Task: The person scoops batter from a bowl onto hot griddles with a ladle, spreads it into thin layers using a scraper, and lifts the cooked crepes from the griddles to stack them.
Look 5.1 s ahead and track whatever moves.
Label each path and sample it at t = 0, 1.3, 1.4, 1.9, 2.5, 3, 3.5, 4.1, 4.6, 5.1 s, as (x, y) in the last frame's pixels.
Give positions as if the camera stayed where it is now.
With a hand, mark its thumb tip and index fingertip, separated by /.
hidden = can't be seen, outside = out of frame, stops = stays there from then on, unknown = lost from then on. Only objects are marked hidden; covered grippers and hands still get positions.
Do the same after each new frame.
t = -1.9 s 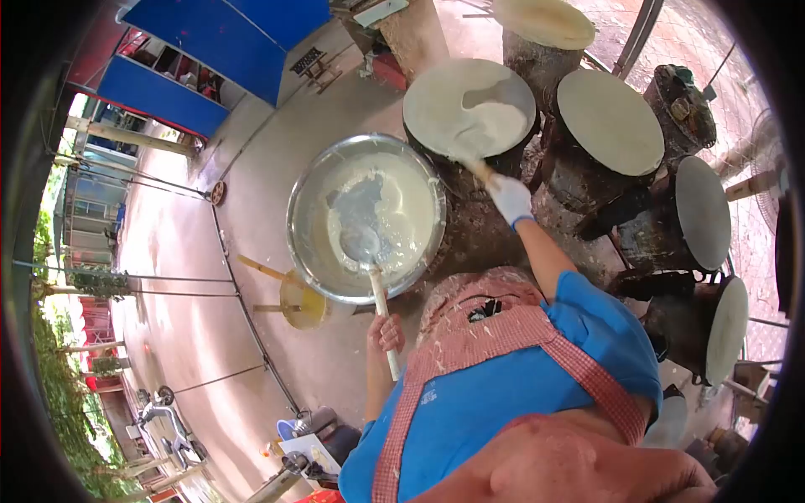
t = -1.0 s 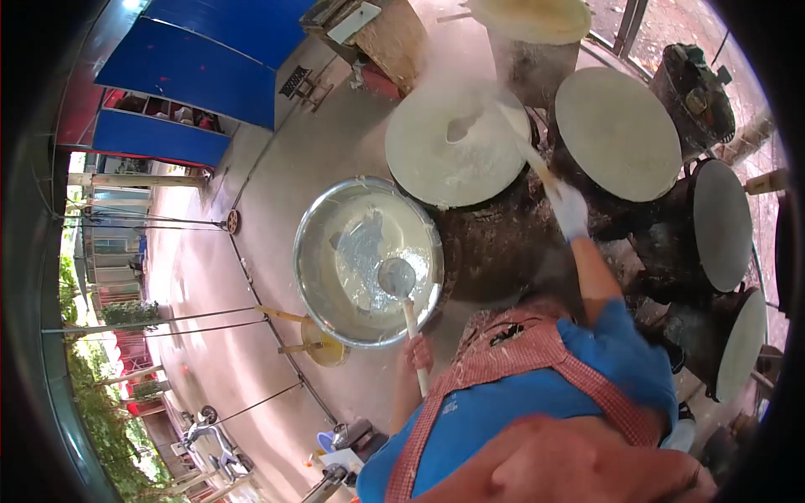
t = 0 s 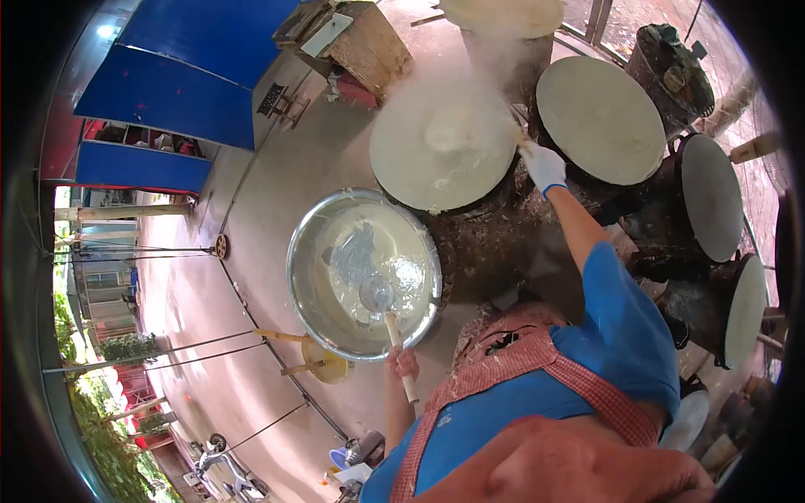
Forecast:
metal ladle with pale handle: (392, 327) (370, 297) (365, 288) (374, 274) (241, 313) (300, 347) (277, 343) (466, 285) (726, 208) (732, 178)
long flat wooden scraper: (509, 128) (419, 237) (418, 248) (390, 271) (330, 250) (367, 301) (350, 302) (542, 298) (738, 310) (741, 257)
left hand: (393, 345)/(395, 339) (377, 299)/(377, 307) (375, 290)/(374, 294) (385, 279)/(379, 276) (257, 327)/(255, 318) (303, 358)/(303, 349) (293, 362)/(292, 352) (459, 295)/(461, 294) (717, 231)/(716, 216) (714, 187)/(727, 174)
right hand: (522, 157)/(525, 153) (458, 255)/(456, 235) (451, 262)/(451, 245) (420, 288)/(426, 278) (389, 283)/(391, 255) (417, 323)/(424, 309) (411, 324)/(416, 312) (574, 341)/(578, 332) (719, 352)/(724, 349) (731, 281)/(730, 276)

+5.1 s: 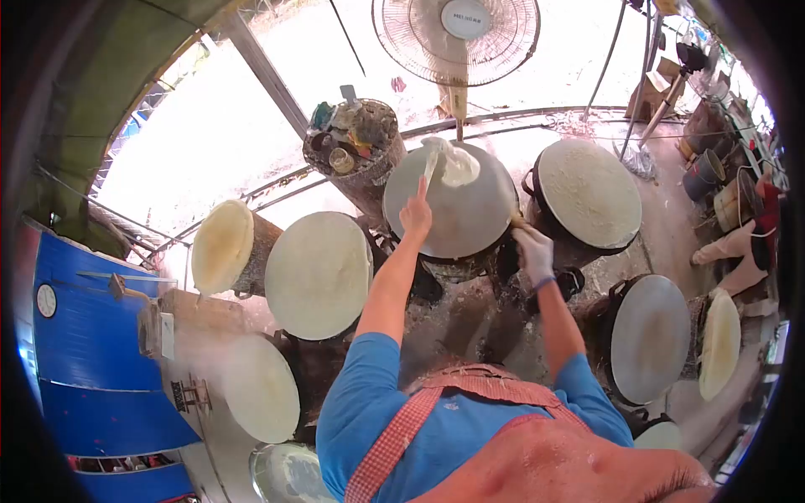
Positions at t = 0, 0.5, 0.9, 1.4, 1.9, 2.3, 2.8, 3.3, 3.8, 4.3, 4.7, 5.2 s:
metal ladle with pale handle: (429, 170) (383, 251) (376, 272) (383, 275) (379, 301) (385, 339) (386, 356) (389, 366) (372, 376) (356, 396) (357, 389) (396, 362)
long flat wooden scraper: (503, 205) (482, 192) (493, 184) (451, 194) (460, 196) (461, 208) (455, 196) (433, 183) (517, 242) (473, 255) (479, 238) (465, 257)
left hand: (423, 203)/(420, 176) (382, 280)/(373, 258) (373, 297)/(365, 274) (390, 308)/(375, 283) (392, 332)/(374, 312) (406, 361)/(381, 346) (410, 375)/(385, 363) (413, 385)/(388, 376) (389, 403)/(370, 385) (363, 432)/(363, 410) (365, 423)/(368, 398) (395, 385)/(402, 375)
right hand: (515, 235)/(514, 230) (492, 220)/(494, 213) (491, 228)/(490, 225) (490, 214)/(486, 214) (505, 199)/(501, 203) (506, 202)/(504, 207) (497, 188)/(492, 190) (491, 185)/(482, 183) (551, 286)/(547, 280) (483, 301)/(485, 293) (487, 273)/(489, 267) (501, 279)/(503, 273)

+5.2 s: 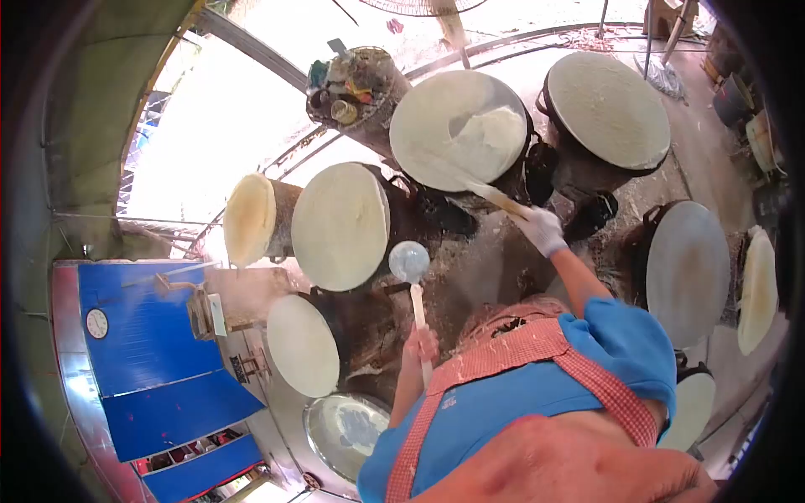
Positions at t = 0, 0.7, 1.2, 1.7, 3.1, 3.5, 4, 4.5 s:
metal ladle with pale handle: (418, 304) (413, 310) (401, 298) (402, 194) (388, 455) (389, 440) (331, 472) outside
long flat wooden scraper: (478, 189) (528, 130) (510, 121) (535, 140) (357, 415) (369, 433) (347, 439) (279, 462)
left hand: (419, 328)/(425, 318) (423, 328)/(422, 334) (406, 315)/(403, 323) (426, 209)/(413, 208) (393, 453)/(397, 453) (392, 437)/(393, 438) (338, 474)/(341, 471) outside
right hand: (519, 209)/(521, 201) (527, 165)/(524, 163) (528, 142)/(529, 136) (551, 173)/(553, 164) (365, 406)/(362, 395) (372, 427)/(371, 418) (371, 440)/(369, 428) (334, 458)/(335, 451)

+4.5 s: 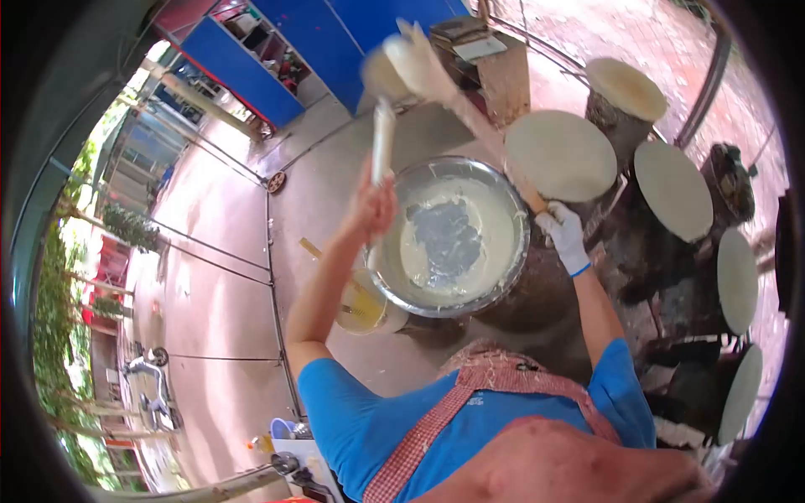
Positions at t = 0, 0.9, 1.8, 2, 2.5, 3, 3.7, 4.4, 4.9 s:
metal ladle with pale handle: (384, 132) (660, 280) (676, 499) (680, 502) (699, 435) (700, 427) (693, 406) (687, 384) (687, 379)
long flat wooden scraper: (484, 132) (662, 337) outside outside outside outside outside outside (682, 485)
left hand: (390, 179)/(384, 164) (641, 286)/(646, 297) (670, 490)/(679, 497) (677, 490)/(685, 499) (694, 420)/(701, 427) (694, 411)/(702, 416) (683, 407)/(686, 403) (675, 392)/(678, 382) (676, 386)/(678, 378)
right hand: (540, 219)/(540, 218) (636, 401)/(631, 401) outside outside outside outside outside outside outside

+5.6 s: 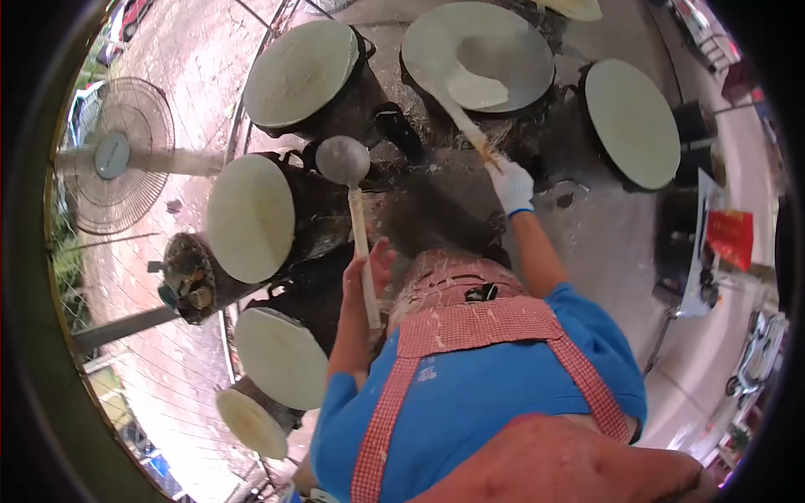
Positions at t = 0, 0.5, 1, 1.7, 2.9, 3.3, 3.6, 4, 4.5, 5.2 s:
metal ladle with pale handle: (358, 220) (357, 241) (379, 227) (423, 202) (383, 205) (390, 146) (417, 88) (410, 117) (404, 164) (328, 235)
long flat wooden scraper: (464, 122) (508, 119) (538, 85) (549, 59) (522, 80) (513, 74) (541, 77) (491, 108) (533, 75) (327, 78)
left hand: (362, 260)/(369, 230) (369, 283)/(368, 246) (386, 262)/(387, 236) (421, 226)/(426, 221) (386, 219)/(378, 233) (389, 158)/(384, 170) (430, 97)/(421, 100) (421, 122)/(424, 130) (404, 172)/(411, 185) (333, 242)/(337, 244)
right hand: (498, 169)/(501, 161) (525, 163)/(528, 162) (543, 130)/(545, 131) (557, 88)/(557, 84) (547, 115)/(545, 112) (549, 96)/(553, 94) (561, 117)/(565, 112) (525, 151)/(530, 136) (547, 119)/(558, 113) (374, 82)/(373, 72)

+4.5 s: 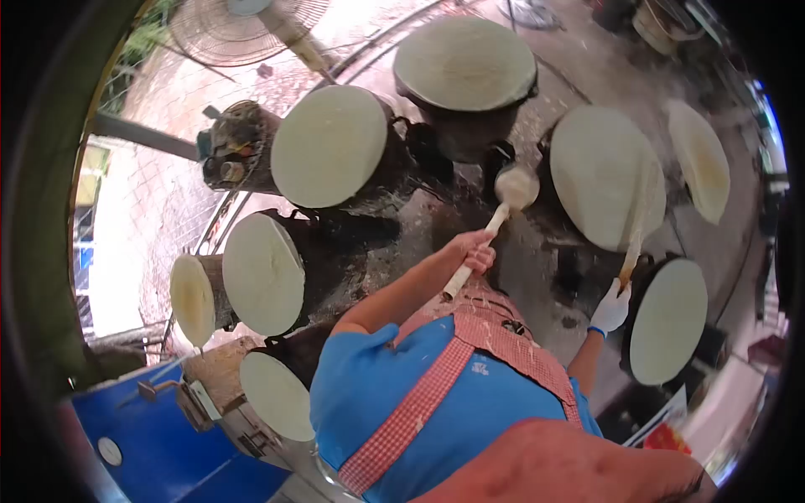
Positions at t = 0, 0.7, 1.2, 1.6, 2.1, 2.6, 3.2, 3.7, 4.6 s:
metal ladle with pale handle: (494, 224) (388, 222) (394, 293) (385, 372) (369, 401) (372, 398) (368, 395) (371, 394) (375, 376)
long flat wooden scraper: (635, 236) (490, 95) (458, 92) (335, 241) (330, 282) (341, 298) (332, 306) (318, 330) (208, 324)
large thin round crepe: (264, 273) (264, 273) (264, 273) (264, 273) (264, 273) (264, 273) (264, 273) (264, 273) (244, 275)
left hand: (489, 229)/(486, 245) (389, 232)/(390, 235) (402, 294)/(404, 298) (391, 377)/(394, 372) (375, 407)/(375, 401) (378, 405)/(379, 399) (374, 403)/(375, 395) (379, 403)/(382, 400) (386, 379)/(393, 387)
right hand: (616, 277)/(626, 278) (523, 136)/(529, 126) (487, 121)/(489, 104) (397, 239)/(384, 224) (387, 284)/(374, 270) (396, 298)/(382, 284) (386, 302)/(369, 290) (348, 293)/(333, 287) (217, 277)/(215, 270)

